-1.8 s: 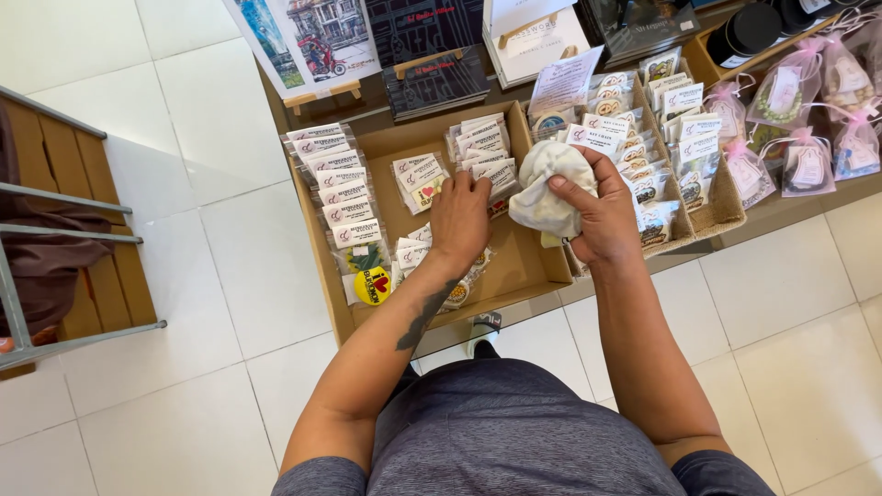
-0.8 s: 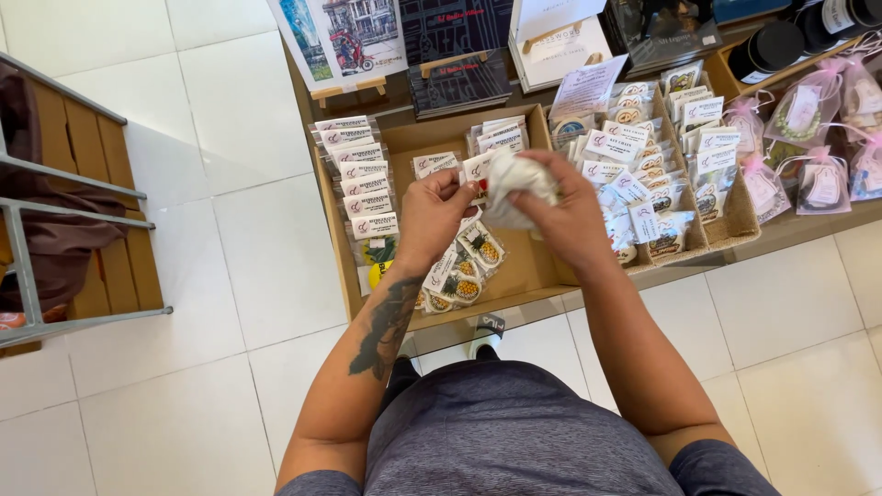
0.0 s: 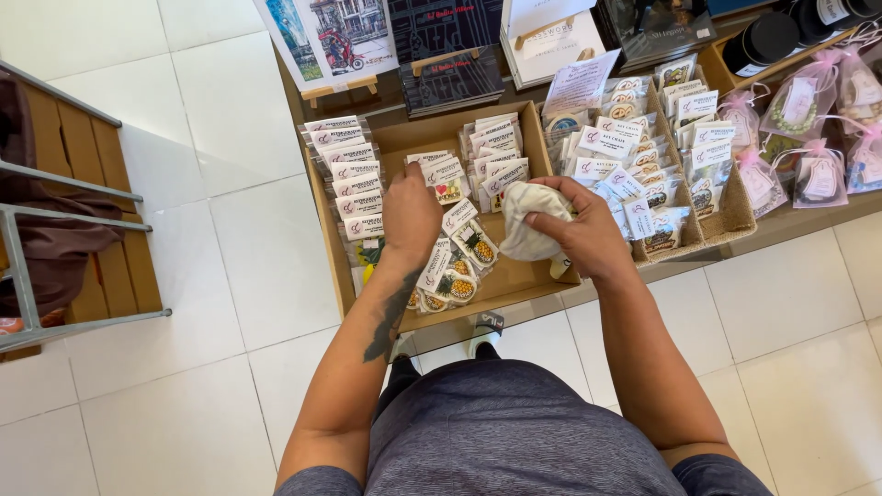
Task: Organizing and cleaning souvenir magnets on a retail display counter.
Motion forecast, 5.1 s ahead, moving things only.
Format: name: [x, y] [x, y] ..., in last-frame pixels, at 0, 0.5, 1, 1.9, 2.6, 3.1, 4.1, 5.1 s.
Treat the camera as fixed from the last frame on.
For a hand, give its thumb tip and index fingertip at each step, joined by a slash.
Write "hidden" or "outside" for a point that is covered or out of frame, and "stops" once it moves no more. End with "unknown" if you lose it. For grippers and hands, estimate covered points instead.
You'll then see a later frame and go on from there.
white cleaning cloth: [532, 220] [550, 209] [550, 204] [539, 187] [495, 212] [519, 213] [562, 200] [487, 228]
packaged red-heart souvenir magnet: [507, 182] [507, 182] [508, 193] [506, 188] [445, 175] [444, 187] [436, 188] hidden
packaged red-heart souvenir magnet: hidden hidden hidden hidden hidden [495, 174] [511, 212] [468, 172]
left hand: [423, 191]/[416, 175] [489, 195]/[485, 180] [485, 192]/[478, 184] [497, 189]/[494, 191] [432, 176]/[432, 180] [425, 184]/[420, 176] [495, 208]/[495, 186] [446, 168]/[450, 162]
right hand: [526, 219]/[529, 187] [546, 204]/[552, 176] [549, 199]/[555, 169] [534, 195]/[543, 160] [497, 219]/[493, 183] [514, 211]/[513, 178] [560, 198]/[568, 165] [485, 241]/[478, 206]

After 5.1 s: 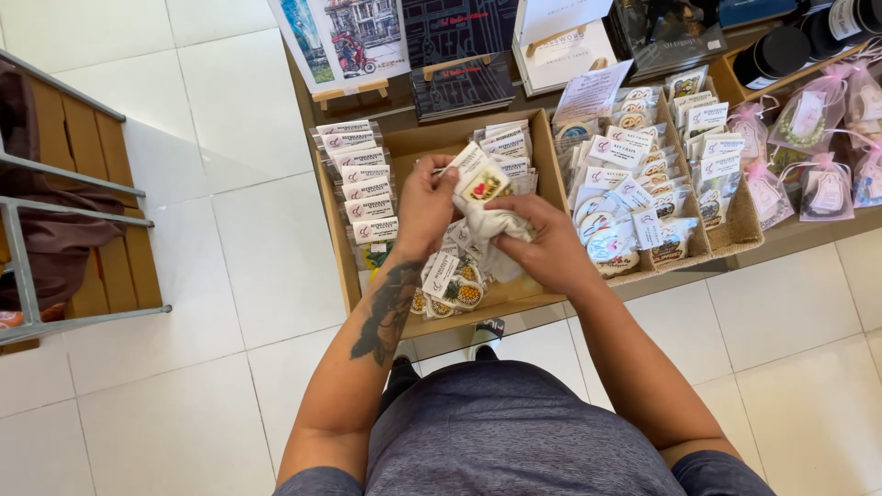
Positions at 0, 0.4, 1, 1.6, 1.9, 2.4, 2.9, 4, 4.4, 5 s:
white cleaning cloth: [496, 231] [506, 240] [517, 243] [561, 221] [562, 206] [517, 204] [498, 238] [561, 220] stops
packaged red-heart souvenir magnet: [478, 175] [463, 163] [464, 191] [432, 196] hidden hidden hidden hidden hidden hidden
packaged red-heart souvenir magnet: hidden [506, 184] [506, 184] [515, 184] [508, 171] [470, 172] [452, 194] [432, 208] stops
left hand: [456, 170]/[460, 164] [446, 150]/[445, 144] [443, 192]/[446, 161] [492, 185]/[497, 173] [492, 164]/[483, 155] [457, 159]/[453, 158] [442, 182]/[435, 179] [487, 185]/[498, 164] [491, 198]/[501, 177] [491, 205]/[496, 181]
right hand: [494, 244]/[489, 209] [501, 239]/[496, 205] [511, 243]/[509, 210] [557, 216]/[560, 188] [560, 202]/[565, 174] [514, 209]/[515, 170] [494, 237]/[485, 206] [558, 214]/[558, 188] stops

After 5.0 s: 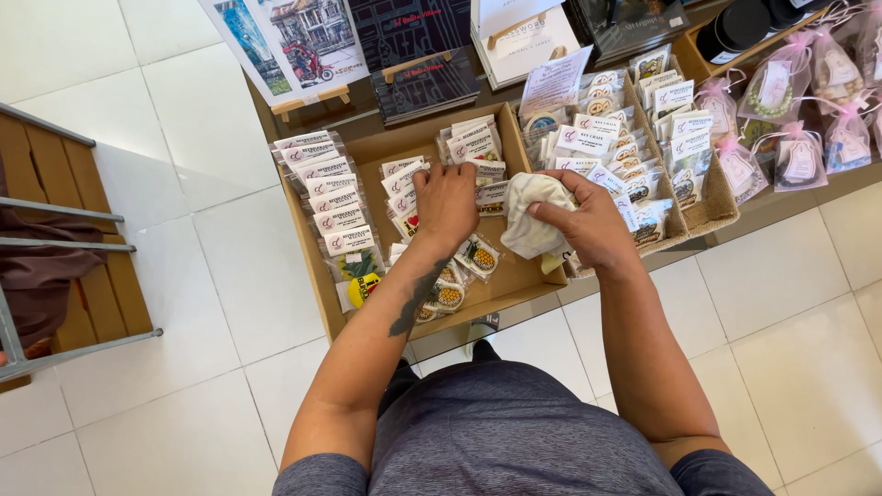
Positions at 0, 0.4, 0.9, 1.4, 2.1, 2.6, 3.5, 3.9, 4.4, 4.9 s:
white cleaning cloth: [535, 214] [538, 213] [490, 248] [513, 189] [501, 184] [493, 180] [540, 207] [537, 211] [541, 210] [523, 176]
packaged red-heart souvenir magnet: [491, 197] [491, 197] [473, 186] [463, 220] [457, 231] [425, 201] [431, 198] [404, 206] [404, 206] hidden
left hand: [466, 203]/[468, 179] [479, 204]/[482, 195] [455, 176]/[450, 171] [447, 212]/[444, 206] [441, 222]/[439, 209] [406, 197]/[402, 181] [420, 192]/[416, 171] [462, 176]/[469, 156] [462, 184]/[476, 159] [457, 170]/[459, 158]
right hand: [530, 207]/[532, 180] [536, 208]/[537, 178] [491, 246]/[475, 206] [471, 196]/[468, 172] [476, 211]/[476, 206] [463, 181]/[465, 167] [545, 193]/[553, 171] [542, 197]/[552, 175] [547, 194]/[555, 172] [529, 176]/[548, 148]

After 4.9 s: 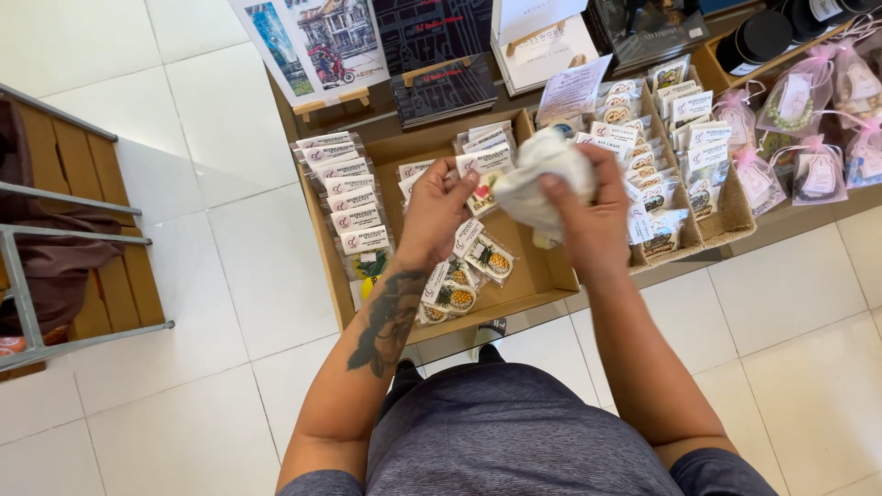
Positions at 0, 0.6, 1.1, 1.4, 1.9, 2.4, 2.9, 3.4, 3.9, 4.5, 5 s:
white cleaning cloth: [542, 180] [544, 175] [508, 179] [507, 180] [501, 192] [526, 200] [542, 211] [555, 205] [553, 201] [502, 200] [485, 236]
packaged red-heart souvenir magnet: [482, 182] [465, 206] [474, 230] [472, 231] [449, 220] [422, 209] [428, 214] [428, 214] [428, 214] hidden hidden
packaged red-heart souvenir magnet: hidden [488, 157] [488, 157] [488, 157] [488, 157] [488, 157] [488, 157] [488, 157] [502, 162] [487, 168] [454, 182]
left hand: [475, 173]/[477, 162] [452, 209]/[456, 194] [461, 230]/[469, 207] [462, 230]/[467, 207] [441, 235]/[436, 189] [414, 215]/[403, 188] [420, 216]/[406, 174] [469, 168]/[473, 150] [481, 167]/[481, 159] [475, 179]/[477, 164] [438, 183]/[437, 170]
right hand: [548, 181]/[568, 154] [545, 180]/[524, 173] [490, 232]/[489, 207] [488, 228]/[490, 210] [487, 213]/[486, 206] [514, 191]/[514, 185] [536, 211]/[547, 168] [562, 194]/[572, 169] [558, 190]/[571, 164] [500, 214]/[510, 172] [485, 239]/[482, 207]

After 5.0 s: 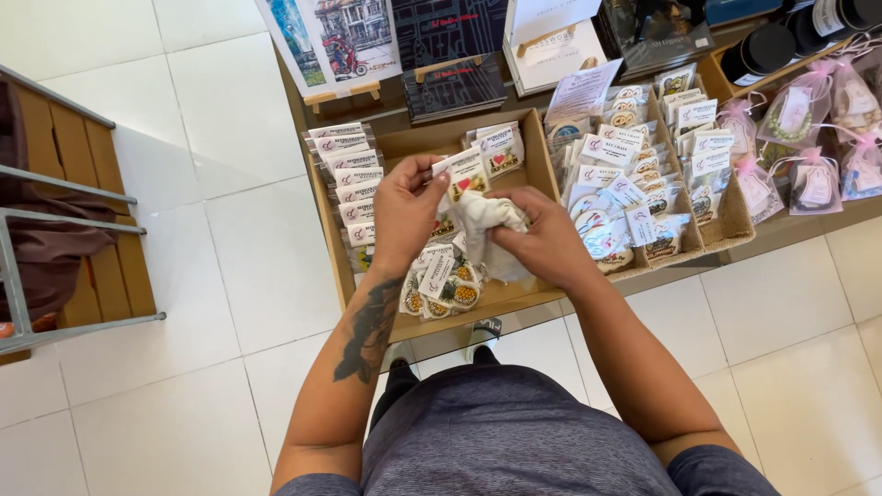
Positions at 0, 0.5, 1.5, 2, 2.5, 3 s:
white cleaning cloth: [491, 229] [504, 226] [558, 167] [561, 167] [563, 156] [485, 162]
packaged red-heart souvenir magnet: [462, 175] [442, 216] [415, 212] [415, 212] hidden hidden
packaged red-heart souvenir magnet: [500, 152] [500, 152] [500, 152] [507, 155] [507, 142] [459, 162]
left hand: [446, 175]/[445, 162] [427, 213]/[420, 204] [470, 158]/[473, 143] [473, 155]/[478, 145] [491, 136]/[491, 124] [466, 172]/[469, 158]
right hand: [491, 231]/[488, 200] [499, 224]/[499, 205] [571, 172]/[574, 141] [579, 167]/[567, 148] [567, 161]/[583, 132] [484, 180]/[498, 143]

